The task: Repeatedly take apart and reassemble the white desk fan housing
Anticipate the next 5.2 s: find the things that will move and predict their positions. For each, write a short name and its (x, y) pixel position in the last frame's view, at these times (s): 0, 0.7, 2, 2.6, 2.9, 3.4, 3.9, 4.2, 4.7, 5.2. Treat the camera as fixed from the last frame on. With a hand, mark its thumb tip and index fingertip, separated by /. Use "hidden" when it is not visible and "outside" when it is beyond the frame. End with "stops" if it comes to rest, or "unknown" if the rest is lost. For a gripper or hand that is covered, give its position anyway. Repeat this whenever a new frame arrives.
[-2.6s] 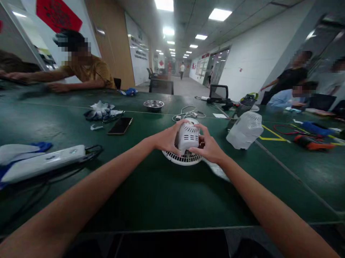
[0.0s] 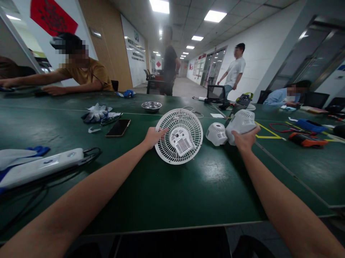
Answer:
white round fan grille with motor: (178, 136) (178, 136) (179, 137) (179, 136) (180, 137) (179, 135) (181, 142) (178, 145) stops
small white vented motor cover: (217, 134) hidden (249, 114) (207, 129) (207, 130) (203, 128) (203, 128) (203, 128) (202, 127) (186, 126)
large white plastic fan housing: (241, 127) (223, 122) (237, 127) stops
left hand: (168, 129)/(166, 132) (168, 129)/(166, 132) (169, 129)/(167, 133) (169, 129)/(166, 133) (168, 129)/(167, 131) (165, 124)/(162, 130) (159, 119)/(166, 132) (167, 128)/(166, 132) (166, 129)/(166, 132) (168, 128)/(171, 124)
right hand: (232, 132)/(253, 124) (218, 127)/(234, 121) (243, 122)/(262, 116) (204, 134)/(213, 128) (204, 137)/(213, 132) (189, 136)/(181, 139) (193, 140)/(204, 121) (194, 137)/(196, 124) (210, 126)/(208, 126) (193, 137)/(200, 120)

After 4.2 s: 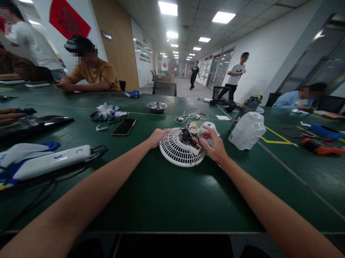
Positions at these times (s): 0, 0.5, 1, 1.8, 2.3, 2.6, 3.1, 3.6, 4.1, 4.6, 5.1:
white round fan grille with motor: (182, 147) (182, 147) (183, 148) (181, 154) (180, 154) (185, 152) (184, 152) (184, 152) (187, 148) (189, 135) (186, 139)
small white vented motor cover: (208, 130) (208, 129) (193, 128) (191, 138) (191, 138) (193, 138) (191, 138) (191, 139) (197, 134) (200, 142) (220, 132)
left hand: (171, 129)/(170, 133) (170, 130)/(171, 133) (173, 129)/(176, 125) (184, 146)/(185, 136) (185, 148)/(188, 135) (184, 142)/(189, 119) (189, 154)/(191, 119) (188, 157)/(191, 123) (174, 126)/(173, 132) (176, 126)/(176, 131) (175, 129)/(172, 132)
right hand: (199, 140)/(201, 126) (216, 129)/(213, 128) (198, 139)/(206, 122) (194, 147)/(197, 125) (192, 148)/(198, 123) (196, 147)/(201, 123) (196, 152)/(197, 128) (192, 152)/(196, 128) (196, 148)/(206, 123) (203, 136)/(190, 139) (216, 139)/(224, 126)

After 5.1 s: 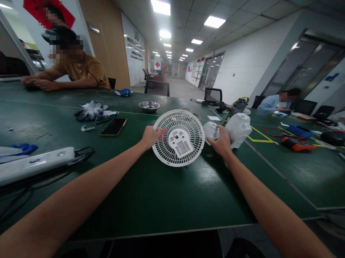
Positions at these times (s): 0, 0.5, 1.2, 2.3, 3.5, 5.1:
white round fan grille with motor: (178, 138) (174, 136) (174, 136) (175, 136) (176, 132) (170, 148)
small white vented motor cover: (211, 132) (212, 135) hidden hidden hidden (184, 128)
large white plastic fan housing: (238, 129) (236, 129) (218, 124) (228, 130) stops
left hand: (167, 129)/(164, 132) (163, 129)/(162, 130) (164, 129)/(163, 131) (164, 129)/(163, 131) (157, 119)/(161, 128) (163, 128)/(165, 128)
right hand: (207, 138)/(214, 126) (230, 133)/(248, 127) (214, 128)/(225, 124) unknown

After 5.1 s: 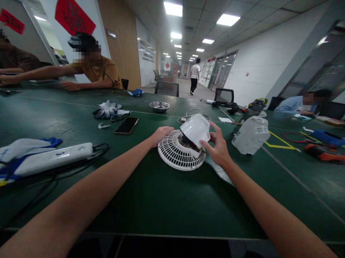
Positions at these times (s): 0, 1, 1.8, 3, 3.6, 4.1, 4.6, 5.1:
small white vented motor cover: (196, 130) (194, 138) stops
black smartphone: (127, 125) (127, 125) (127, 125) (132, 125) (154, 117) (156, 120) (157, 121) (150, 127)
left hand: (174, 129)/(176, 129) (186, 145)/(188, 136) (189, 153)/(196, 124) (142, 129)/(130, 124) (155, 120)/(155, 116) (159, 128)/(158, 118) (158, 126)/(158, 119) (150, 119)/(145, 121)
right hand: (200, 142)/(208, 123) (197, 149)/(199, 128) (199, 153)/(202, 129) (196, 151)/(202, 129) stops

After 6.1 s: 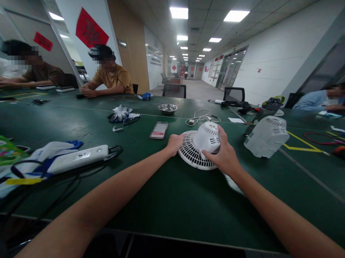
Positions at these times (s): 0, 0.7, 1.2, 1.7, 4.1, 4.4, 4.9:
white round fan grille with motor: (198, 150) (207, 137) (203, 143) stops
small white vented motor cover: (208, 138) (217, 143) (234, 136) (238, 142) hidden (232, 134) (229, 132)
left hand: (186, 134)/(187, 138) (191, 132)/(189, 130) (190, 134)/(187, 136) stops
right hand: (203, 151)/(218, 125) (226, 136)/(212, 137) (229, 141)/(238, 131) (259, 140)/(285, 130) unknown

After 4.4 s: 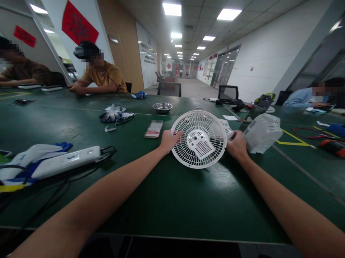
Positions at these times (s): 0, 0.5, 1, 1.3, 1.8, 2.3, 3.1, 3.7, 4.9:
white round fan grille with motor: (198, 139) (199, 139) (200, 133) (196, 146) (195, 149) (195, 149) (194, 161) (193, 154) (195, 155)
small white vented motor cover: (226, 130) (223, 128) (218, 124) (218, 124) (217, 131) (208, 129) (209, 143) (208, 139) (200, 141)
left hand: (183, 131)/(182, 133) (180, 127)/(180, 133) (171, 122)/(180, 130) (179, 129)/(187, 134) (183, 134)/(185, 134) (184, 133)/(183, 129) (196, 138)/(197, 136) (193, 142)/(194, 136) (198, 157)/(199, 124)
right hand: (220, 135)/(232, 131) (212, 137)/(207, 138) (217, 134)/(216, 130) (208, 145)/(214, 131) (216, 140)/(224, 127) (215, 138)/(221, 121) (209, 153)/(211, 125) (202, 149)/(209, 125) (206, 154)/(206, 129)

